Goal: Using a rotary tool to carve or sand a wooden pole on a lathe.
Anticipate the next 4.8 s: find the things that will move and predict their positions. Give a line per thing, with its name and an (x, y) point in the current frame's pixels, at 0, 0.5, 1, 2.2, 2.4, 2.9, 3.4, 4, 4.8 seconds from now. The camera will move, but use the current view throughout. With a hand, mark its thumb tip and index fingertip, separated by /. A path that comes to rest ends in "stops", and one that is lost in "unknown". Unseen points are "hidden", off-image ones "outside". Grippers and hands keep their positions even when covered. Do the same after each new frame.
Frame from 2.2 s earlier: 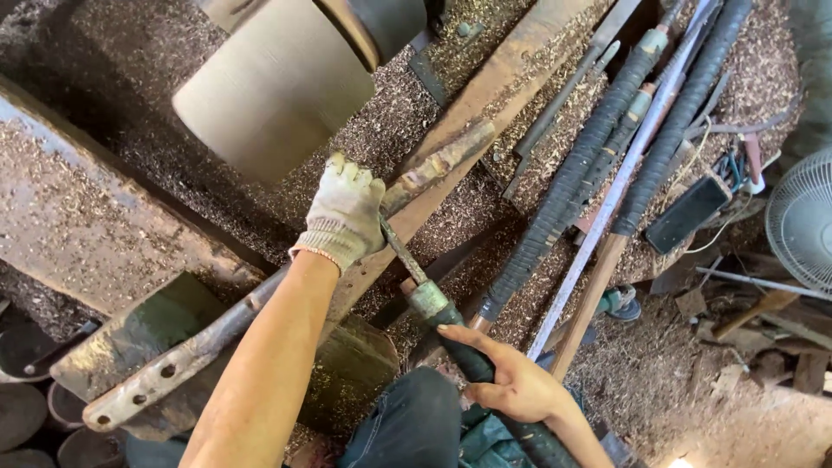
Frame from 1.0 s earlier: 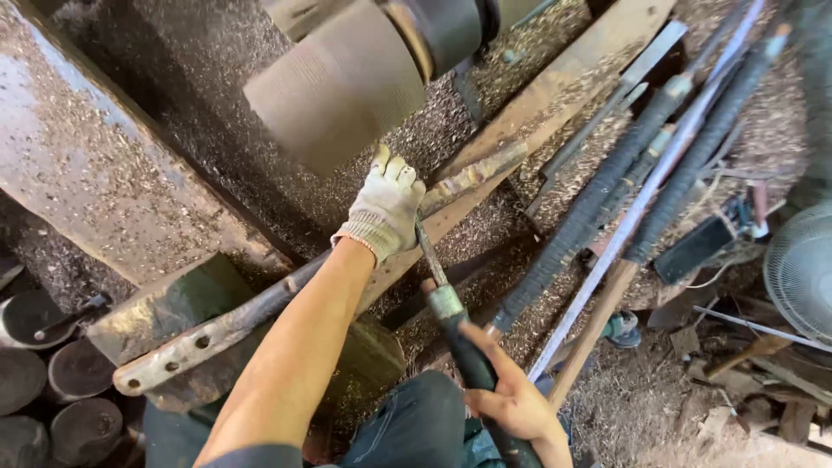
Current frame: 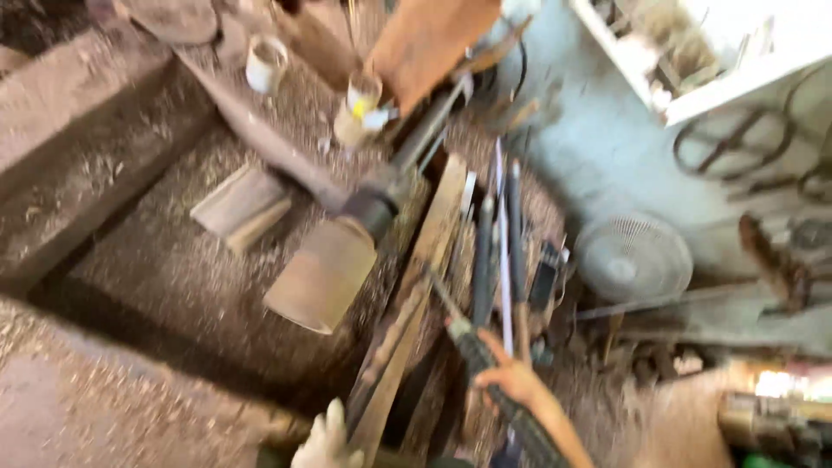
turning chisel with black wrapped handle: (468, 341) (506, 344) (508, 363) (453, 368) (450, 375) (441, 394) (434, 398) (441, 394) (475, 363)
long tool rest bar with holes: (356, 400) (350, 417) (350, 422) (329, 430) (329, 430) (329, 430) (329, 430) (329, 430) (332, 414)
left hand: (362, 441)/(335, 388) (355, 442)/(319, 401) (329, 455)/(321, 454) (371, 350)/(363, 328) (369, 340)/(364, 322) (371, 345)/(368, 318) (368, 341)/(366, 313) (369, 344)/(367, 319) (374, 334)/(370, 318)
right hand: (480, 379)/(479, 331) (530, 389)/(517, 344) (558, 388)/(526, 350) (512, 412)/(461, 354) (508, 425)/(463, 367) (491, 451)/(453, 394) (482, 456)/(447, 398) (492, 453)/(453, 399) (513, 419)/(490, 354)

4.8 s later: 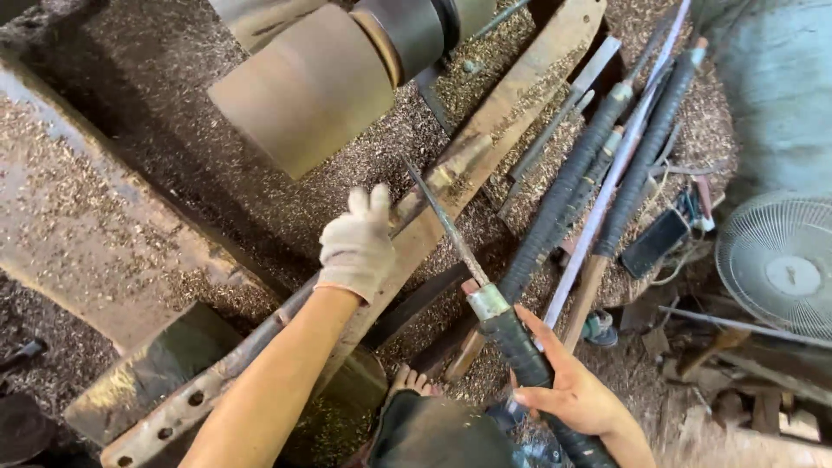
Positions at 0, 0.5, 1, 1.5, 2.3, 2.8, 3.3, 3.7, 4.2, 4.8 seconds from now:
turning chisel with black wrapped handle: (494, 312) (480, 287) (468, 300) (478, 294) (482, 293) (481, 291) (471, 299) (481, 295) (493, 287) (478, 298)
long tool rest bar with holes: (302, 299) (315, 305) (327, 310) stops
left hand: (385, 230)/(386, 208) (407, 216)/(410, 202) (409, 230)/(412, 206) (413, 227)/(412, 209) (412, 229)/(413, 207) (415, 229)/(413, 206) (414, 223)/(416, 198) (419, 227)/(413, 197) (414, 228)/(402, 227) (417, 230)/(400, 220)
right hand: (514, 396)/(516, 309) (522, 366)/(494, 278) (502, 374)/(488, 297) (521, 369)/(491, 293) (520, 367)/(495, 293) (522, 365)/(492, 293) (499, 380)/(484, 307) (520, 369)/(491, 300) (542, 354)/(501, 291) (518, 374)/(490, 314)

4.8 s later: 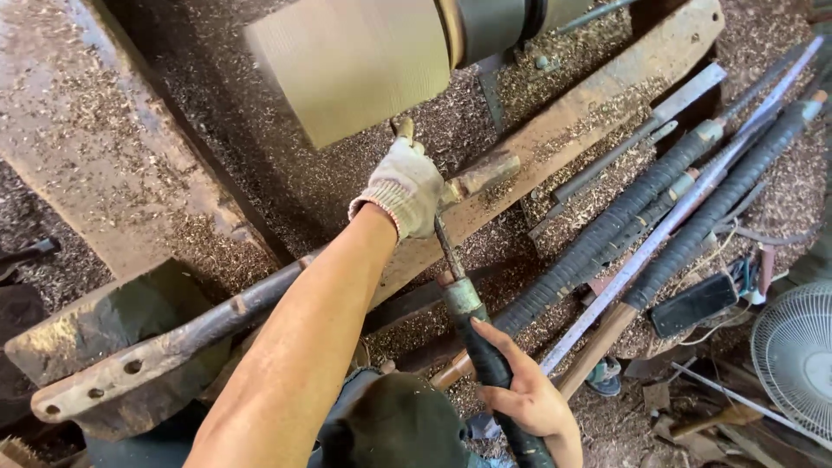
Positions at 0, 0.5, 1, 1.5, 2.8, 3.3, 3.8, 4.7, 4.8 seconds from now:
turning chisel with black wrapped handle: (464, 306) (451, 309) (457, 309) (480, 296) (453, 310) (473, 310) (492, 303) (466, 312) (464, 310)
left hand: (418, 217)/(404, 202) (419, 214)/(424, 189) (415, 216)/(414, 191) (417, 214)/(406, 198) (418, 215)/(428, 195) (423, 204)/(413, 192) (427, 212)/(418, 201) (422, 208)/(424, 183) (420, 206)/(421, 185)
right hand: (484, 398)/(475, 325) (459, 403)/(461, 329) (470, 398)/(467, 327) (510, 383)/(489, 316) (461, 402)/(462, 331) (484, 403)/(476, 331) (515, 393)/(493, 324) (474, 404)/(467, 337) (470, 405)/(464, 336)

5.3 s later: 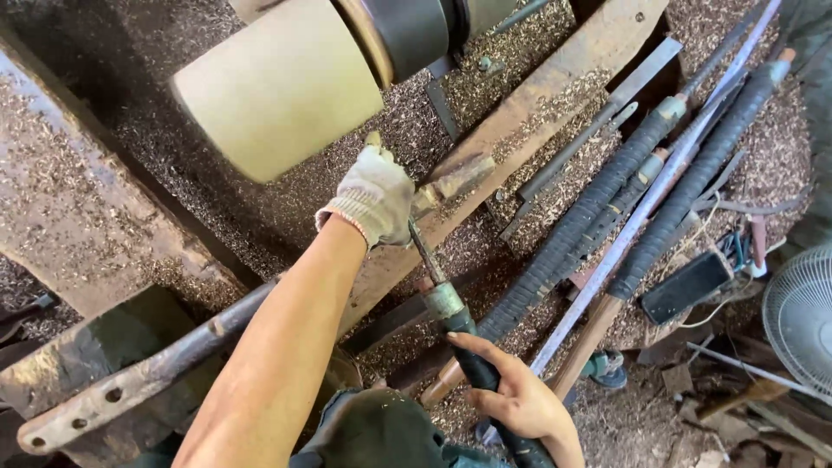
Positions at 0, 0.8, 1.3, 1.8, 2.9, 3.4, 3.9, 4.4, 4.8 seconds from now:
turning chisel with black wrapped handle: (449, 309) (451, 308) (439, 311) (435, 314) (474, 295) (454, 308) (434, 316) (449, 307) (457, 302)
right hand: (472, 400)/(453, 336) (475, 398)/(454, 336) (457, 403)/(444, 339) (448, 403)/(439, 340) (519, 376)/(486, 321) (480, 400)/(462, 339) (447, 405)/(441, 341) (469, 399)/(454, 334) (486, 396)/(464, 333)

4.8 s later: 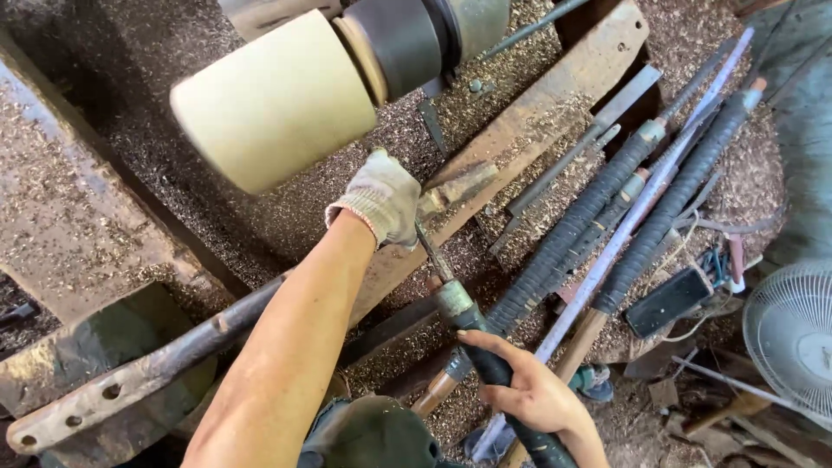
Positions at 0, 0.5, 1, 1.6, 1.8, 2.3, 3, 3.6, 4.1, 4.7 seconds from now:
turning chisel with black wrapped handle: (458, 307) (445, 311) (444, 311) (458, 309) (451, 311) (441, 315) (441, 316) (455, 304) (444, 305) (431, 309)
left hand: (399, 237)/(386, 220) (402, 238)/(383, 215) (393, 223)/(382, 215) (396, 237)/(382, 220) (399, 237)/(381, 219) (401, 238)/(380, 218) (396, 235)/(377, 221) (389, 241)/(371, 225) (391, 238)/(373, 217) (392, 234)/(372, 208)
right hand: (488, 399)/(465, 338) (463, 402)/(448, 339) (462, 401)/(447, 340) (489, 398)/(462, 340) (479, 401)/(457, 341) (456, 405)/(444, 345) (461, 406)/(444, 344) (491, 391)/(463, 334) (468, 396)/(449, 336) (439, 396)/(432, 335)

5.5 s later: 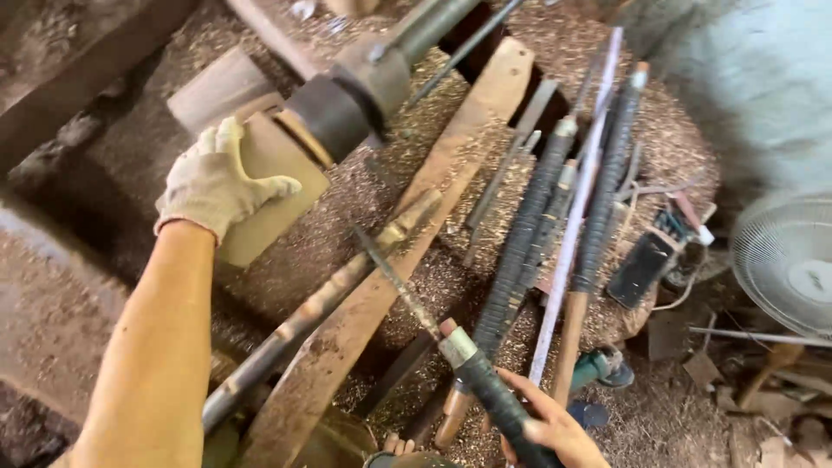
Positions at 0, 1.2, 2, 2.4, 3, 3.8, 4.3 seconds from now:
turning chisel with black wrapped handle: (465, 358) (407, 327) (418, 316) (411, 327) (413, 326) (434, 302) (407, 331)
left hand: (294, 190)/(229, 120) (338, 270)/(333, 252) (345, 281)/(332, 255) (341, 277)/(332, 257) (340, 277)/(332, 256) (347, 281)/(332, 264) (339, 295)/(328, 269)
right hand: (525, 423)/(496, 372) (435, 420)/(442, 331) (466, 407)/(455, 320) (447, 420)/(447, 332) (451, 419)/(450, 332) (496, 377)/(470, 300) (445, 423)/(442, 335)

